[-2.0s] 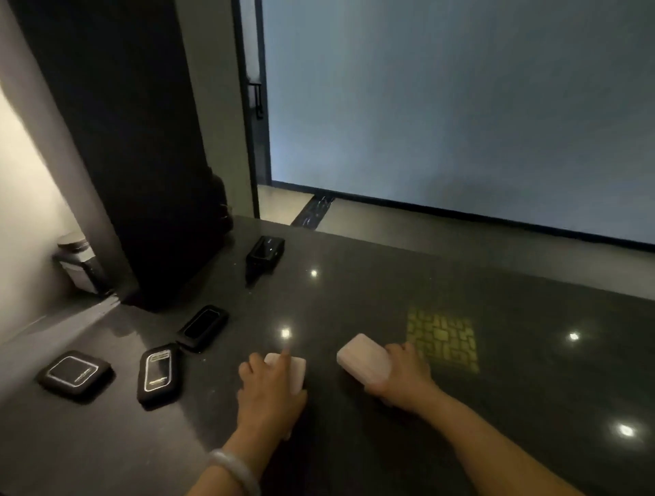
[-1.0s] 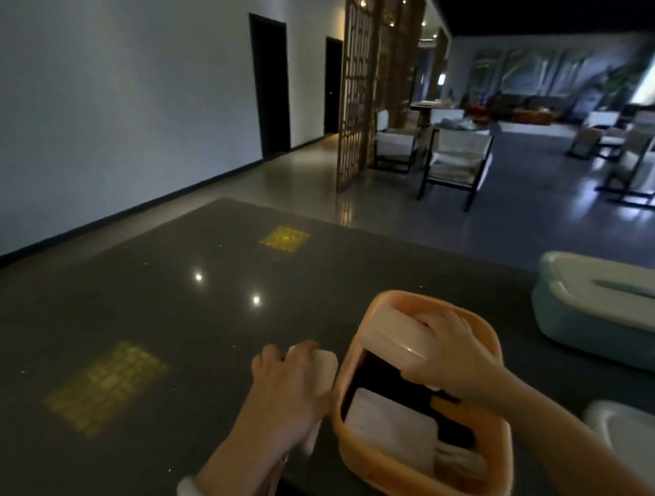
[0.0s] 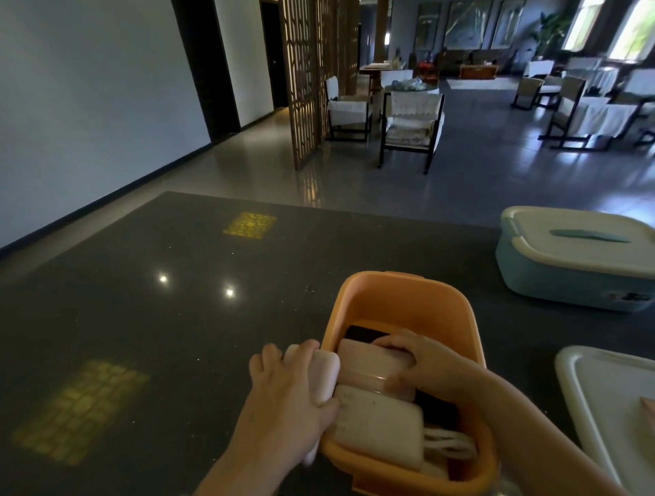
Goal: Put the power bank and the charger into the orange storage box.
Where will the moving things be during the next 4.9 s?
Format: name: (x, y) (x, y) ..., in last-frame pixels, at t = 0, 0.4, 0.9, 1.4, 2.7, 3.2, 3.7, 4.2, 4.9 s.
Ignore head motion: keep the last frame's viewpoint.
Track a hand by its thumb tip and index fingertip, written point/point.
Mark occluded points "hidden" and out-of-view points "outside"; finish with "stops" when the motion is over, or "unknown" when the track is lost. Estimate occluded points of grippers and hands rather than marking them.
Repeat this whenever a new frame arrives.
pale beige power bank: (315, 389) (317, 386) (354, 335) (372, 331) (374, 330) (375, 334) (375, 335) (375, 332) hidden
left hand: (345, 393)/(318, 329) (346, 394)/(321, 330) (380, 318)/(345, 285) (359, 310)/(347, 288) (334, 323)/(336, 309) (334, 325)/(337, 311) (335, 326)/(336, 313) (277, 341)/(273, 333) outside
right hand: (378, 383)/(368, 341) (376, 380)/(367, 338) (350, 383)/(341, 341) (392, 353)/(378, 320) (384, 341)/(376, 319) (387, 338)/(371, 322) (386, 339)/(372, 323) (301, 292)/(288, 278) outside

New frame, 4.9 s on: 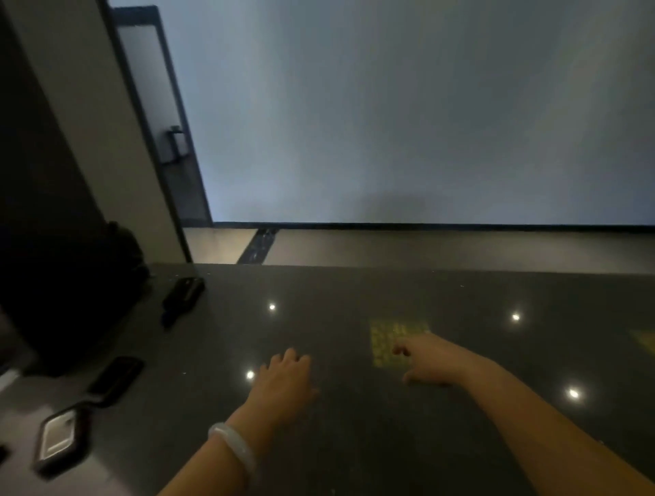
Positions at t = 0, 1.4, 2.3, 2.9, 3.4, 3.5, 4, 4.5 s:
glossy black power bank: (183, 296) (171, 291) (181, 332) (199, 352) (376, 365) (463, 395) hidden hidden
black charger with silver outline: (115, 379) (115, 379) (115, 379) (136, 372) (313, 363) (375, 373) outside outside
left hand: (320, 387)/(311, 357) (195, 357)/(174, 345) (190, 365)/(170, 348) (151, 369)/(127, 354) (324, 370)/(309, 340) (389, 386)/(371, 349) outside unknown
right hand: (404, 379)/(393, 351) (178, 312)/(175, 291) (204, 357)/(226, 321) (224, 381)/(245, 338) (389, 392)/(430, 361) (455, 416)/(498, 384) unknown

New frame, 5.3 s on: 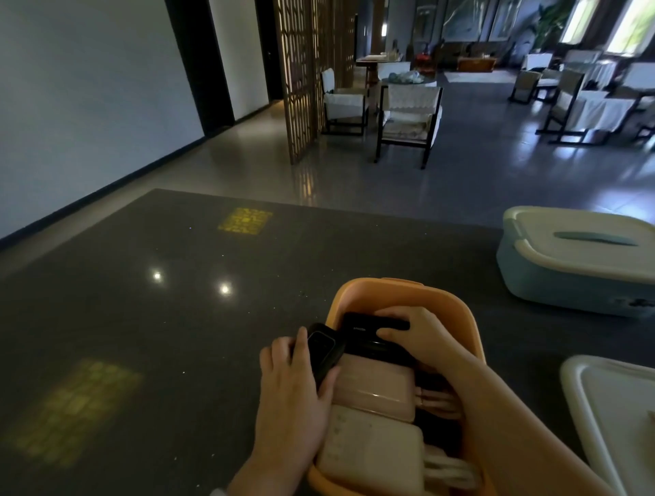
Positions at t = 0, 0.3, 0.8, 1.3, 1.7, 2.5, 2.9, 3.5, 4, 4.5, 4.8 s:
black charger with silver outline: (321, 352) (323, 352) (329, 348) (362, 316) (381, 299) (365, 313) (364, 312) hidden hidden hidden hidden
left hand: (343, 365)/(305, 318) (345, 366)/(307, 318) (351, 363)/(321, 307) (377, 342)/(343, 287) (337, 340)/(326, 305) (335, 341)/(327, 308) (334, 340)/(325, 308) (281, 339)/(278, 329) outside unknown
right hand: (379, 330)/(372, 313) (377, 333)/(369, 313) (377, 316)/(372, 303) (385, 302)/(379, 300) (398, 285)/(393, 276) (376, 306)/(377, 304) (377, 310)/(378, 302) (312, 303)/(307, 287) outside unknown

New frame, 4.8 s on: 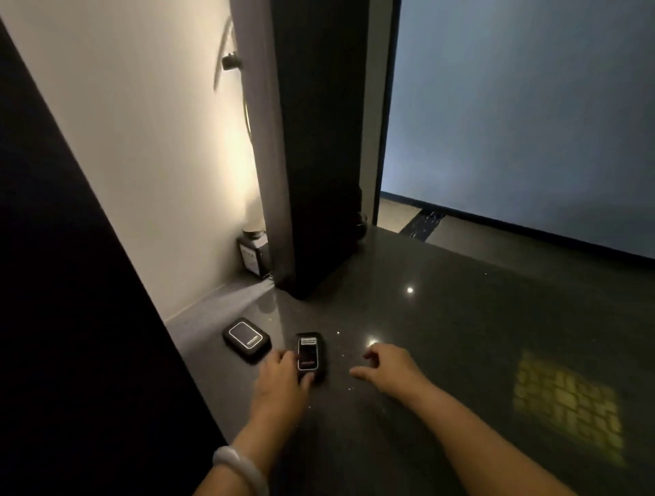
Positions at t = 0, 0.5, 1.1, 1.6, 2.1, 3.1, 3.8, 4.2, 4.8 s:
black charger with white label: (309, 356) (308, 353) (332, 350) (447, 365) outside hidden hidden hidden hidden
small black charger with silver outline: (247, 337) (247, 337) (241, 336) (381, 349) outside hidden hidden hidden hidden
left hand: (313, 370)/(299, 354) (273, 366)/(252, 354) (265, 332)/(221, 329) (398, 362)/(371, 327) outside unknown
right hand: (348, 371)/(362, 357) (280, 368)/(322, 335) (319, 364)/(342, 334) (431, 375)/(461, 355) outside unknown

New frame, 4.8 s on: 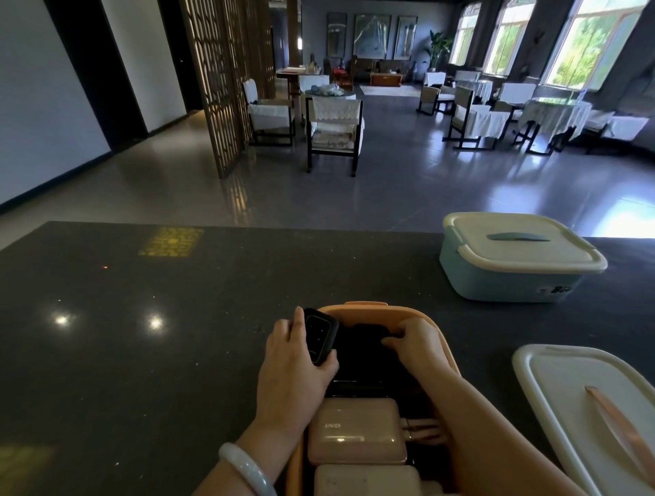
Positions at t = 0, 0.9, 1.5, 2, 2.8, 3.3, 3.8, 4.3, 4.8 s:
black charger with white label: (390, 349) (399, 344) (405, 341) (407, 350) stops
small black charger with silver outline: (317, 336) (367, 333) (367, 343) stops
left hand: (338, 347)/(301, 299) (379, 353)/(361, 296) (352, 347)/(332, 316) (355, 349)/(339, 323) (355, 350)/(339, 323) (355, 351)/(340, 327) (355, 352)/(340, 329) (356, 352)/(340, 329) (353, 350)/(338, 323)
right hand: (385, 336)/(391, 331) (388, 329)/(381, 325) (418, 329)/(422, 324) (415, 339)/(420, 328) (417, 336)/(420, 323) (414, 338)/(416, 326) (410, 336)/(397, 325) (410, 338)/(398, 323) (412, 329)/(407, 318)

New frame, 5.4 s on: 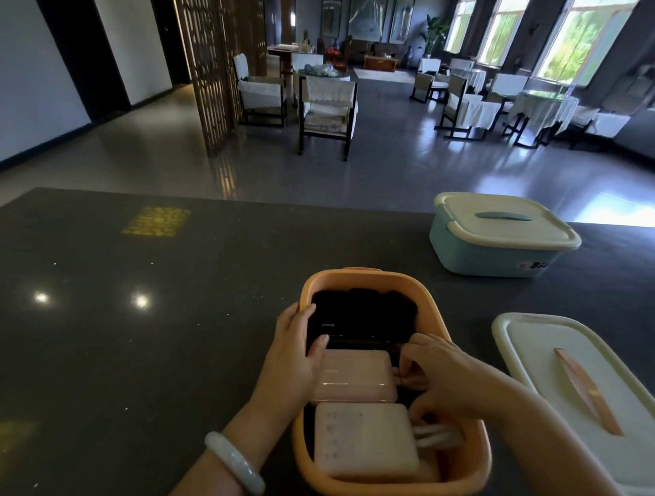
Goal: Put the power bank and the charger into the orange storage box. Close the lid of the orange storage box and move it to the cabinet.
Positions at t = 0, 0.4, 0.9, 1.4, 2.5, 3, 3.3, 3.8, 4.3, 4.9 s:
cream lid with orange handle: (582, 391) (582, 391) (582, 391) (582, 391) (574, 396) (571, 361) (516, 303) (377, 355) (376, 359) (383, 364)
left hand: (327, 331)/(316, 296) (334, 338)/(317, 299) (333, 338)/(318, 299) (382, 332)/(365, 296) (550, 374)/(515, 353) (551, 338)/(505, 308) (486, 275)/(440, 248) (320, 335)/(298, 306) (310, 341)/(296, 309) (373, 380)/(362, 330)
right hand: (401, 411)/(396, 375) (403, 417)/(408, 385) (398, 397)/(383, 358) (433, 320)/(429, 298) (641, 397)/(630, 373) (639, 366)/(636, 340) (585, 298)/(575, 279) (449, 344)/(449, 324) (444, 353)/(440, 340) (403, 457)/(388, 373)

